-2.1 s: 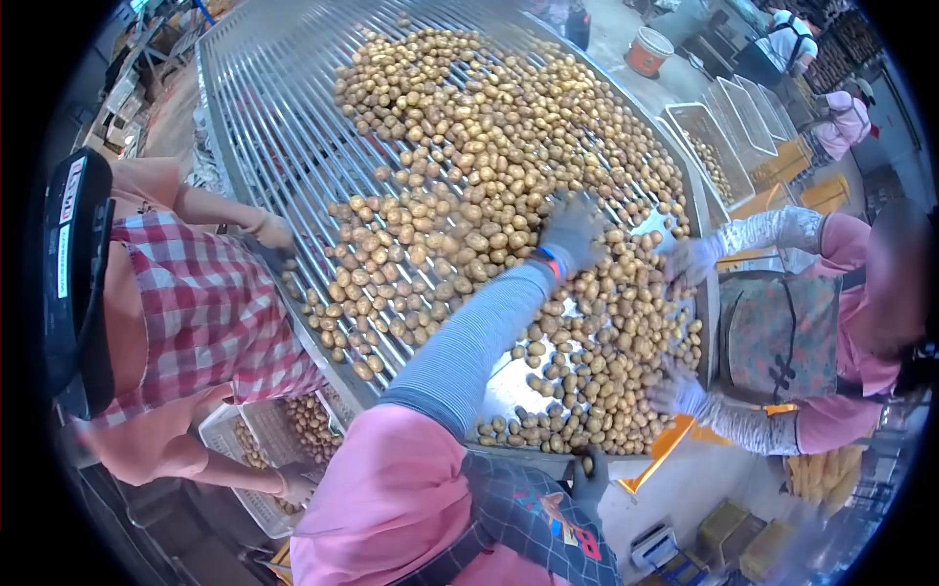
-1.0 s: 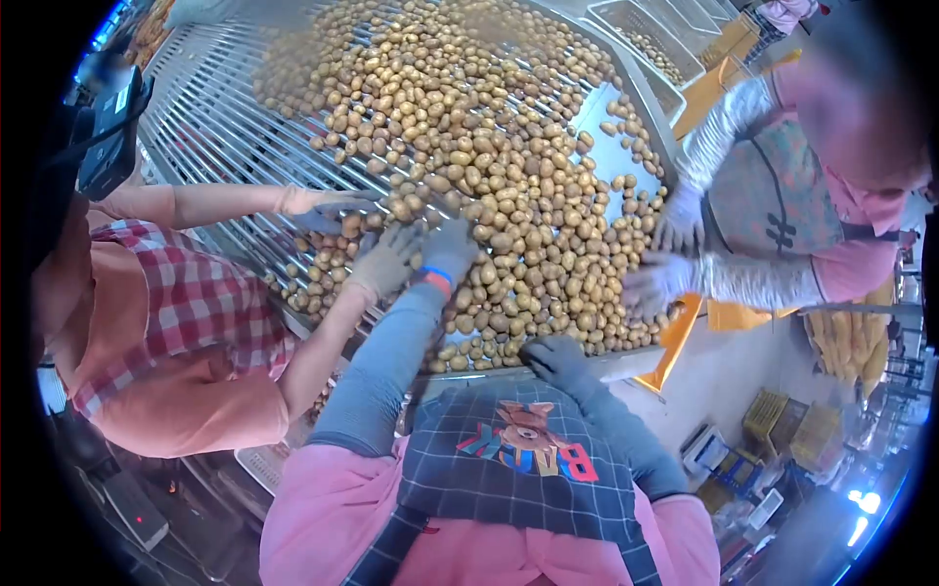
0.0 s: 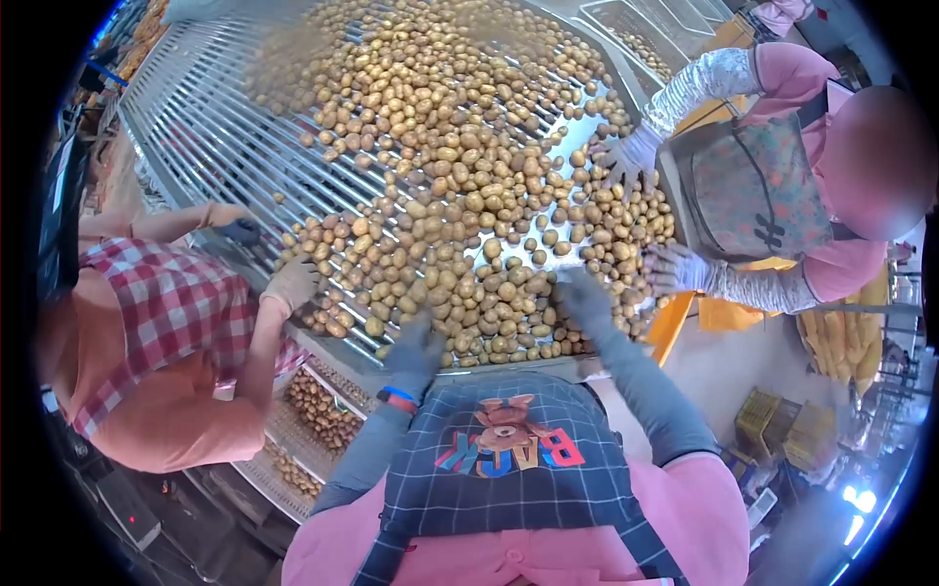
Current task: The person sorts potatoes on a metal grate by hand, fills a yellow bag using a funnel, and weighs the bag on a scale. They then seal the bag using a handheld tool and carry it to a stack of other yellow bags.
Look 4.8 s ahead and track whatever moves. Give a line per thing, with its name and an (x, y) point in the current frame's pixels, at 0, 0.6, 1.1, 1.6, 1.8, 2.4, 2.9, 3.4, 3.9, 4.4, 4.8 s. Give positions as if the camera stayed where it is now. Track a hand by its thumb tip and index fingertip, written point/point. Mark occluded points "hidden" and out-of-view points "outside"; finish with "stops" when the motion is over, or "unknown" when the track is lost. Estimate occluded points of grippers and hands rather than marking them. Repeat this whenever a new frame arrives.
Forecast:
pile of potatoes: (462, 198) (473, 183) (478, 185) (514, 188) (498, 190) (452, 208) (418, 246) (451, 220) (470, 210) (480, 203) (468, 206)
handful of potatoes: hidden hidden hidden (465, 332) (485, 343) (445, 337) (295, 517) hidden hidden hidden hidden
left hand: (443, 336)/(428, 306) (400, 254)/(404, 219) (459, 343)/(481, 326) (506, 356)/(506, 324) (502, 335)/(508, 316) (470, 347)/(469, 321) (276, 504)/(275, 497) (369, 396)/(349, 380) (407, 253)/(396, 247) (422, 284)/(417, 275) (503, 322)/(509, 310)
right hand: (564, 290)/(565, 273) (541, 261)/(540, 248) (505, 248)/(501, 243) (481, 313)/(480, 287) (582, 260)/(586, 242) (522, 275)/(522, 253) (499, 338)/(481, 328) (472, 378)/(452, 358) (555, 345)/(550, 333) (570, 352)/(570, 339) (570, 350)/(568, 339)

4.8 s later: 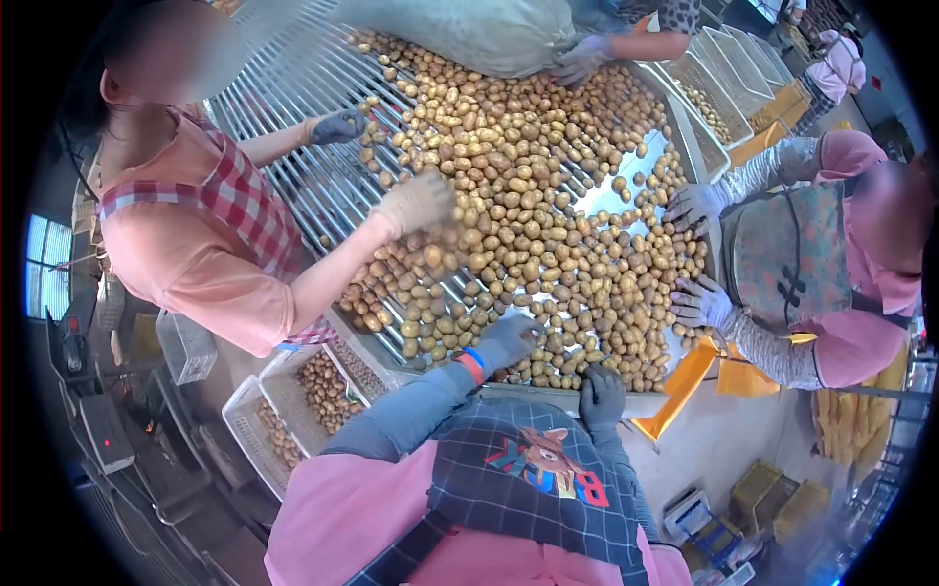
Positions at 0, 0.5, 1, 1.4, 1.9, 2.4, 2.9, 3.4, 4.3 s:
pile of potatoes: (521, 227) (520, 232) (522, 205) (503, 167) (518, 167) (523, 194) (509, 213) (516, 216) (517, 229)
handful of potatoes: hidden hidden hidden hidden hidden (479, 268) (448, 341) (471, 292) (444, 349)
left hand: (532, 342)/(540, 332) (506, 330)/(505, 312) (446, 198)/(433, 181) (501, 283)/(501, 270) (501, 153)/(499, 146) (474, 257)/(486, 250) (447, 325)/(468, 322) (474, 300)/(474, 284) (433, 335)/(452, 322)
right hand: (589, 382)/(590, 371) (589, 382)/(589, 372) (581, 327)/(583, 300) (519, 190)/(523, 181) (536, 176)/(537, 162) (575, 260)/(585, 250) (578, 301)/(580, 285) (510, 355)/(502, 339) (542, 333)/(542, 324)

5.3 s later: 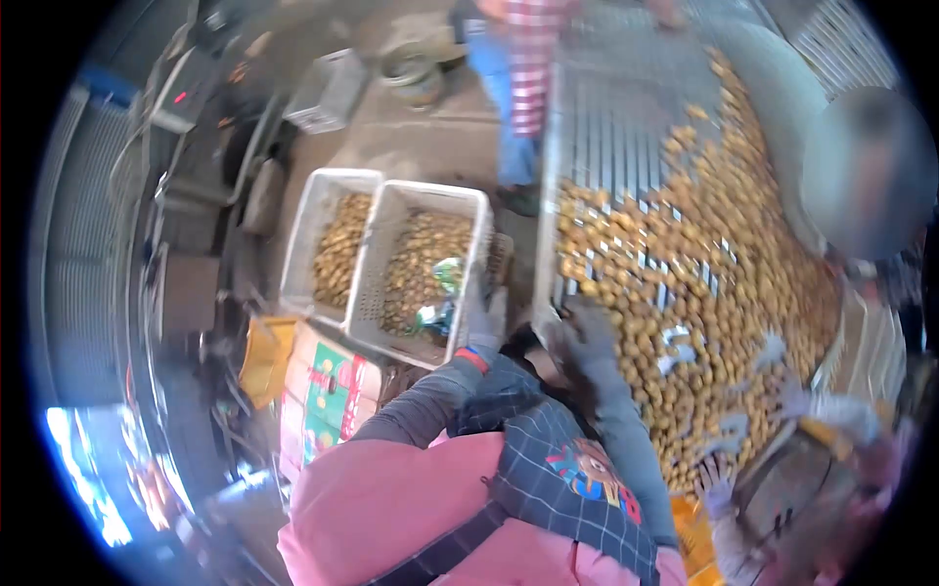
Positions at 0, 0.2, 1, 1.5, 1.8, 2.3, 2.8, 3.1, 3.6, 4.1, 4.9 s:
pile of potatoes: (704, 293) (715, 298) (741, 325) (744, 372) (735, 347) (744, 341) (749, 352) (747, 375) (750, 375) (748, 371) (759, 363)
left hand: (489, 293)/(472, 271) (576, 303)/(576, 263) (648, 348)/(659, 329) (591, 368)/(615, 355) (645, 234)/(648, 217) (623, 358)/(648, 332) (591, 367)/(615, 332) (647, 310)/(663, 290) (707, 312)/(715, 301) (686, 349)/(711, 324) (605, 300)/(605, 274)
right hand: (567, 330)/(575, 307) (600, 390)/(611, 363) (652, 414)/(664, 403) (610, 412)/(612, 394) (689, 434)/(688, 435) (685, 399)/(693, 392) (671, 448)/(680, 439) (628, 387)/(633, 375) (662, 457)/(668, 448) (635, 440)/(635, 435) (593, 349)/(606, 322)

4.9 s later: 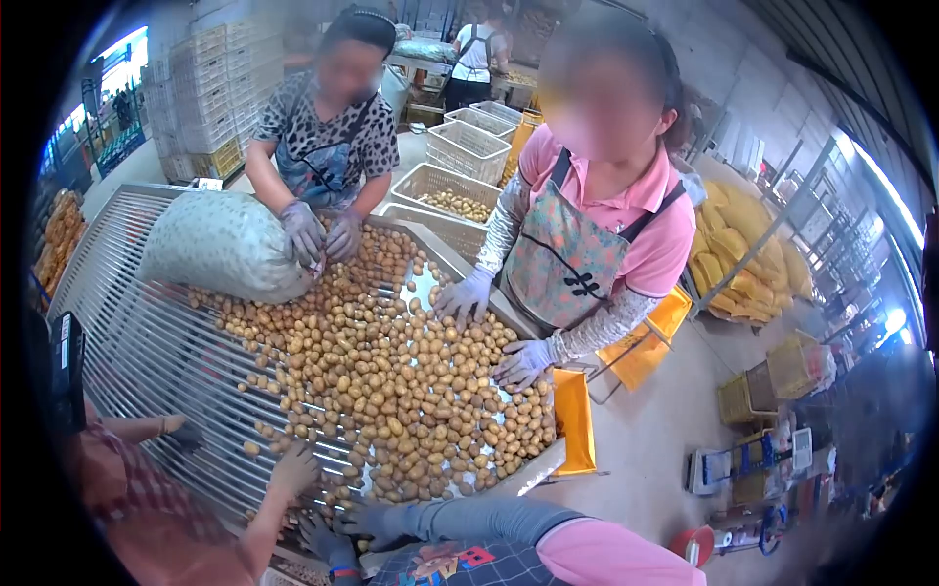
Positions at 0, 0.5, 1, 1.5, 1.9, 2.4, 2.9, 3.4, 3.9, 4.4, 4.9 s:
pile of potatoes: (396, 374) (385, 376) (406, 378) (405, 383) (392, 389) (398, 390) (404, 375) (404, 387) (368, 383) (366, 373) (351, 368)
handful of potatoes: hidden hidden hidden hidden hidden hidden hidden (340, 499) (334, 485) (328, 470) (322, 455)
left hand: (335, 521)/(314, 514) (303, 504)/(272, 496) (299, 501)/(274, 489) (377, 534)/(358, 511) (316, 445)/(291, 437) (379, 520)/(373, 506) (376, 506)/(394, 499) (353, 499)/(338, 482) (309, 454)/(311, 456) (394, 436)/(391, 427) (315, 429)/(324, 429)
right hand: (373, 543)/(349, 529) (507, 457)/(490, 447) (345, 528)/(328, 514) (475, 486)/(465, 480) (491, 487)/(483, 476) (480, 456)/(477, 450) (404, 494)/(401, 481) (480, 464)/(479, 455) (468, 442)/(462, 434) (438, 429)/(437, 418) (327, 403)/(329, 394)

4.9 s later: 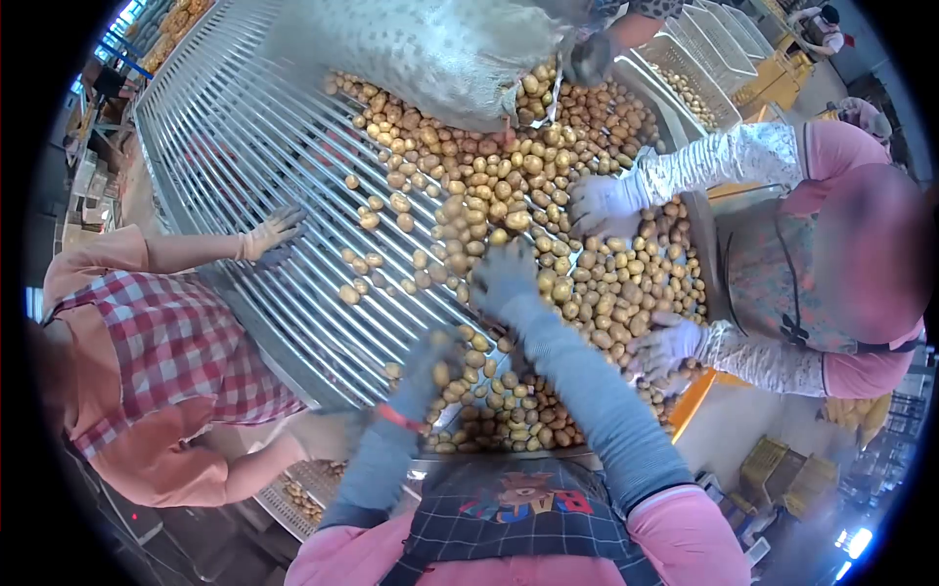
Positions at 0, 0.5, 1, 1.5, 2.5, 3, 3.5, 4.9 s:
pile of potatoes: (528, 256) (545, 239) (558, 254) (555, 228) (564, 280) (526, 334) (528, 326) (512, 354)
handful of potatoes: (445, 374) (467, 334) (488, 298) (507, 265) (480, 390) (346, 436) (401, 492) hidden
left hand: (452, 339)/(461, 334) (557, 196)/(557, 187) (533, 287)/(532, 268) (518, 267)/(515, 249) (461, 362)/(495, 364) (323, 428)/(341, 414) (373, 487)/(395, 478) (415, 506)/(404, 495)
right hand: (475, 289)/(483, 274) (495, 376)/(494, 363) (510, 396)/(506, 377) (558, 180)/(564, 169) (520, 416)/(516, 384) (545, 440)/(542, 428) (474, 434)/(472, 409) (407, 466)/(405, 447)

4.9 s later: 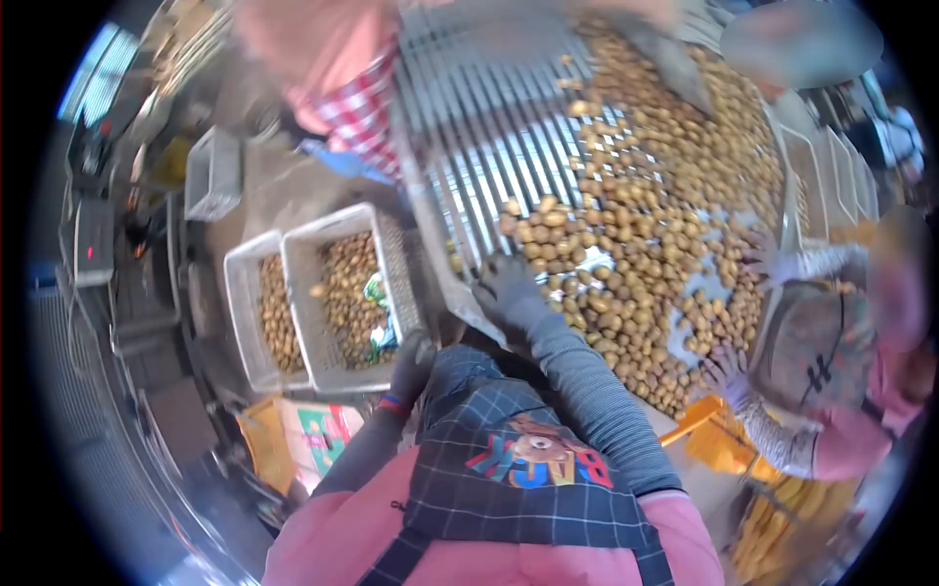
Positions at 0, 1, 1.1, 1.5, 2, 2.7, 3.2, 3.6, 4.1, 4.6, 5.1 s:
pile of potatoes: (653, 227) (700, 243) (690, 245) (674, 240) (682, 239) (653, 203) (655, 211) (696, 240) (683, 241) (669, 228) (648, 191)
handful of potatoes: hidden hidden hidden hidden hidden hidden hidden hidden (588, 317) (505, 263) (582, 341)
left hand: (432, 350)/(427, 335) (528, 269)/(532, 252) (498, 243)/(494, 209) (541, 325)/(544, 312) (576, 284)/(581, 274) (580, 284)/(589, 267) (600, 308)/(607, 294) (610, 318)/(620, 326) (590, 288)/(608, 295) (513, 253)/(519, 253) (590, 304)/(603, 324)
right hand: (481, 288)/(487, 272) (591, 341)/(596, 324) (577, 347)/(581, 327) (657, 333)/(661, 324) (599, 313)/(601, 306) (644, 325)/(649, 319) (657, 335)/(662, 329) (603, 341)/(614, 316) (648, 341)/(653, 334) (647, 381)/(646, 371) (616, 326)/(620, 308)

